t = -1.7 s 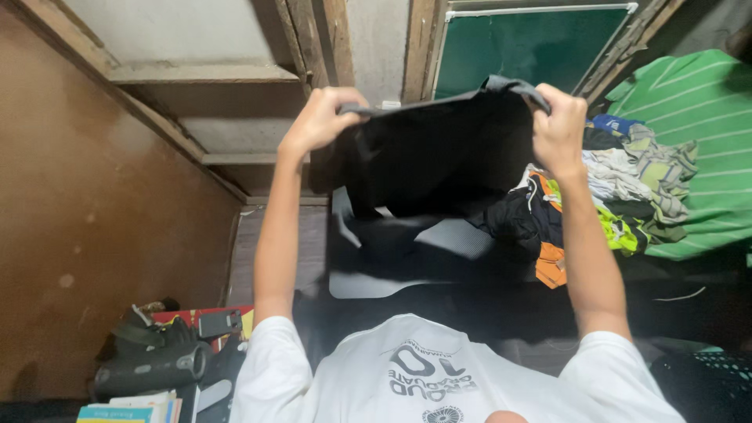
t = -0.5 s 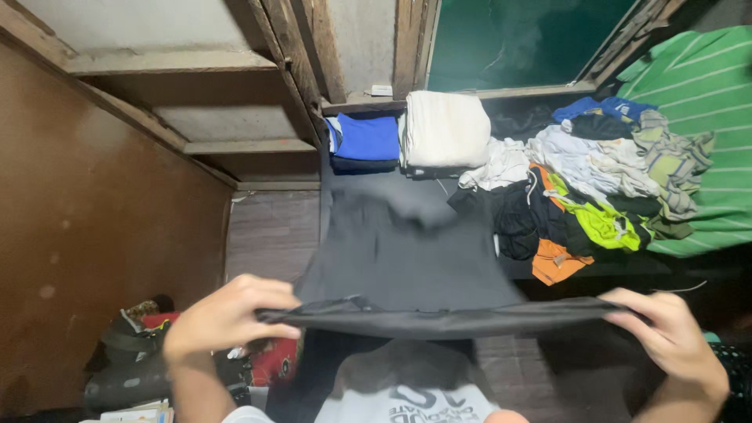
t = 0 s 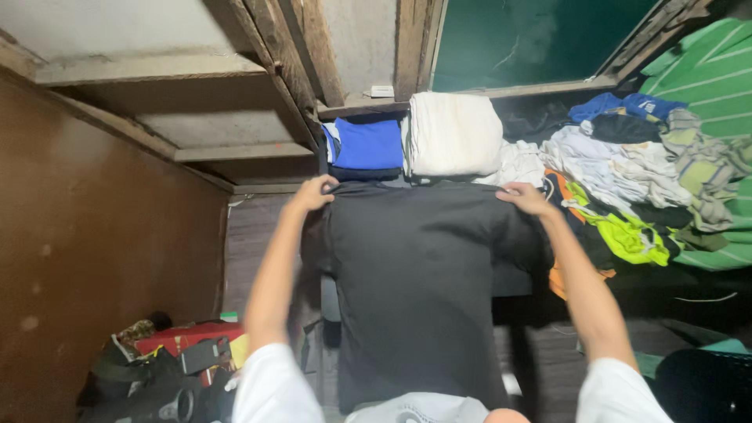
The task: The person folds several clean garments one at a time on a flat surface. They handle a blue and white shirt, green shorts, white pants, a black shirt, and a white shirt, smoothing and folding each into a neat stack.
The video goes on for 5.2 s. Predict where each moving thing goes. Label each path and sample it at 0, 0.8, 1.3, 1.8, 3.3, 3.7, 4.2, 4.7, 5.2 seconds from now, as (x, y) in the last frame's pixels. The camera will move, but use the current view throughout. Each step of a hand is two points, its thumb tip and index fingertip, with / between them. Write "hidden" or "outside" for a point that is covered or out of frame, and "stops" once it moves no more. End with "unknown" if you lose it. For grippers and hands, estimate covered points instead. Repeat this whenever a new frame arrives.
black T-shirt: (414, 282) (414, 251) (423, 251) (407, 252) (418, 249) (423, 248) (430, 246) stops
left hand: (333, 196)/(332, 177) (348, 220)/(338, 206) (387, 229)/(368, 197) (304, 243)/(301, 253) (332, 285)/(328, 276) (334, 283)/(334, 272) (346, 283)/(339, 280) (458, 225)/(444, 225) (516, 208)/(513, 212)
right hand: (494, 192)/(497, 186) (501, 207)/(511, 208) (524, 207)/(536, 220) (382, 217)/(385, 215) (329, 227)/(332, 222) (344, 245)/(351, 227) (347, 218)/(355, 214) (525, 240)/(548, 251) (543, 241)/(554, 250)

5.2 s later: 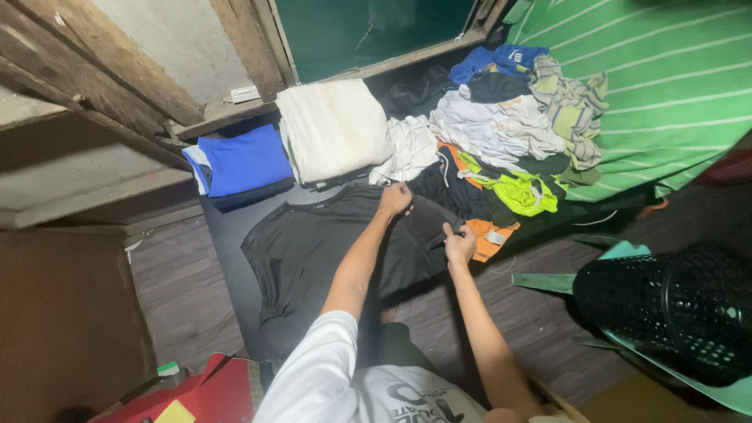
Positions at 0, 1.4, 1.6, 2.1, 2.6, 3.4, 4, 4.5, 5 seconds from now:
black T-shirt: (341, 256) (324, 258) (321, 261) (323, 256) (322, 256) (288, 283) (277, 288) (287, 289) (309, 270)
left hand: (413, 192)/(412, 196) (386, 226)/(375, 222) (380, 214)/(373, 209) (402, 204)/(397, 186) (394, 187)/(395, 185) (248, 220)/(253, 209) (242, 243)/(220, 234) (214, 249)/(194, 244) (222, 302)/(208, 308)
right hand: (443, 220)/(455, 225) (404, 260)/(406, 248) (401, 264)/(403, 259) (402, 272)/(415, 260) (406, 297)/(416, 288) (304, 389)/(280, 347) (301, 339)/(321, 318) (342, 334)/(361, 302) (379, 190)/(385, 187)

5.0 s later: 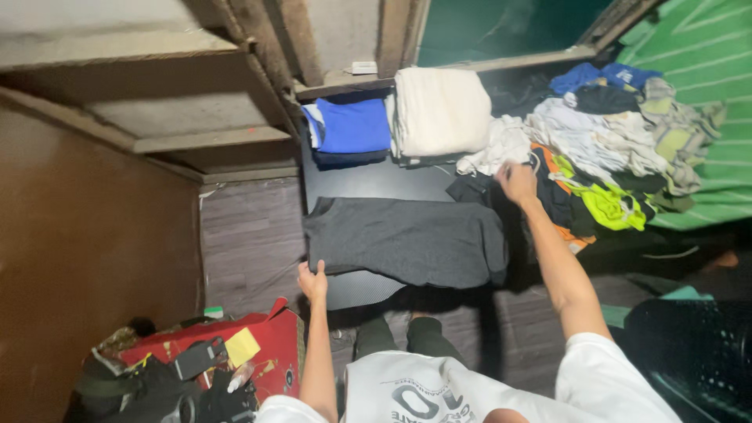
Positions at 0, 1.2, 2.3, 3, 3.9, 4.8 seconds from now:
black T-shirt: (405, 241) (429, 239) (442, 213) (439, 242) (437, 233) (437, 239)
left hand: (323, 252)/(309, 255) (365, 254)/(349, 227) (347, 289)/(348, 257) (355, 270)/(344, 252) (378, 261)/(354, 232) (400, 283)/(397, 257)
right hand: (492, 178)/(498, 177) (517, 252)/(561, 249) (559, 173)/(576, 169) (534, 203)/(551, 201) (539, 236)/(545, 245) (538, 241)/(558, 244)

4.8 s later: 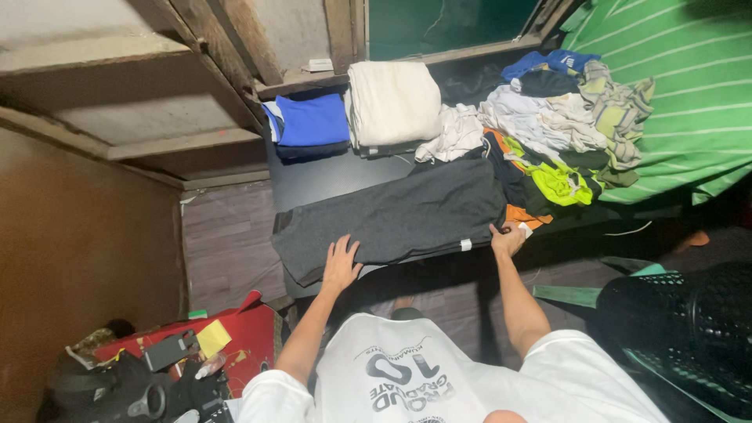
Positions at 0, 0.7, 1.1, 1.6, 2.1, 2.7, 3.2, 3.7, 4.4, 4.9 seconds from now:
black T-shirt: (394, 220) (384, 221) (329, 235) (319, 251) (350, 240) (311, 241) (303, 263) (344, 260) (346, 253) (286, 99)
left hand: (361, 265)/(358, 240) (342, 209)/(358, 208) (273, 243)/(307, 237) (295, 281)/(280, 275) (350, 263)/(340, 243) (331, 270)/(327, 262) (319, 273)/(312, 294) (322, 260)/(311, 263) (306, 246)/(313, 261) (239, 99)/(247, 105)
right hand: (488, 216)/(507, 217) (468, 181)/(477, 176) (303, 282)/(293, 264) (376, 246)/(390, 240) (409, 245)/(419, 237) (299, 269)/(296, 258) (315, 234)/(323, 214) (373, 239)/(385, 235) (378, 237)/(380, 237) (345, 106)/(349, 110)

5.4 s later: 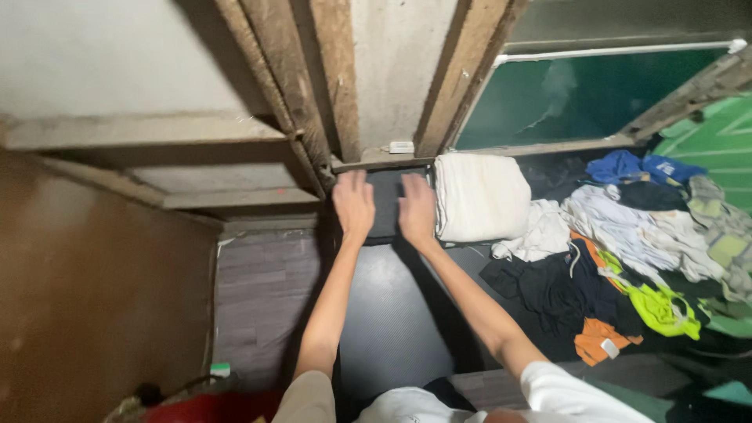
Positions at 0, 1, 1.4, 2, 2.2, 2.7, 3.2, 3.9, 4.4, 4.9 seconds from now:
white T-shirt: (611, 223) (615, 232) (654, 248) (630, 282) (586, 229) (551, 226) (481, 165) (440, 311) (424, 305) (431, 305)
left hand: (367, 188)/(356, 175) (526, 253)/(519, 248) (641, 297)/(620, 264) outside (649, 193)/(652, 200) (363, 378)/(389, 334) (301, 131)/(298, 153) outside (379, 308)/(370, 289) (367, 309)/(349, 302)
right hand: (400, 203)/(409, 179) (676, 256)/(687, 252) outside outside outside outside outside outside (522, 281)/(520, 271) (541, 250)/(550, 247)

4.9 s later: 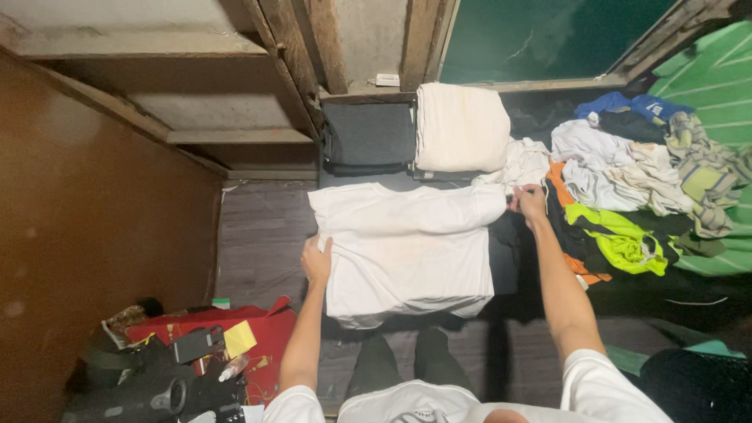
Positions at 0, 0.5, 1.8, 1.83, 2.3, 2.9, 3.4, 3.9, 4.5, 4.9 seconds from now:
white T-shirt: (407, 247) (404, 250) (380, 249) (382, 248) (390, 246) (396, 250) (401, 250) (407, 250) (426, 243) (426, 242)
left hand: (332, 237)/(316, 231) (320, 221)/(311, 225) (298, 260)/(292, 246) (308, 263)/(307, 246) (333, 272)/(322, 257) (326, 244)/(322, 247) (325, 216)/(320, 195) (327, 217)/(322, 195) (540, 202)/(534, 193) (528, 171)/(529, 177)
right hand: (506, 180)/(518, 180) (482, 193)/(492, 190) (300, 199)/(304, 201) (300, 198)/(304, 201) (304, 201)/(317, 193) (343, 227)/(365, 221) (341, 243)/(352, 249) (389, 245)/(390, 256) (509, 217)/(514, 226) (509, 230)/(515, 229)

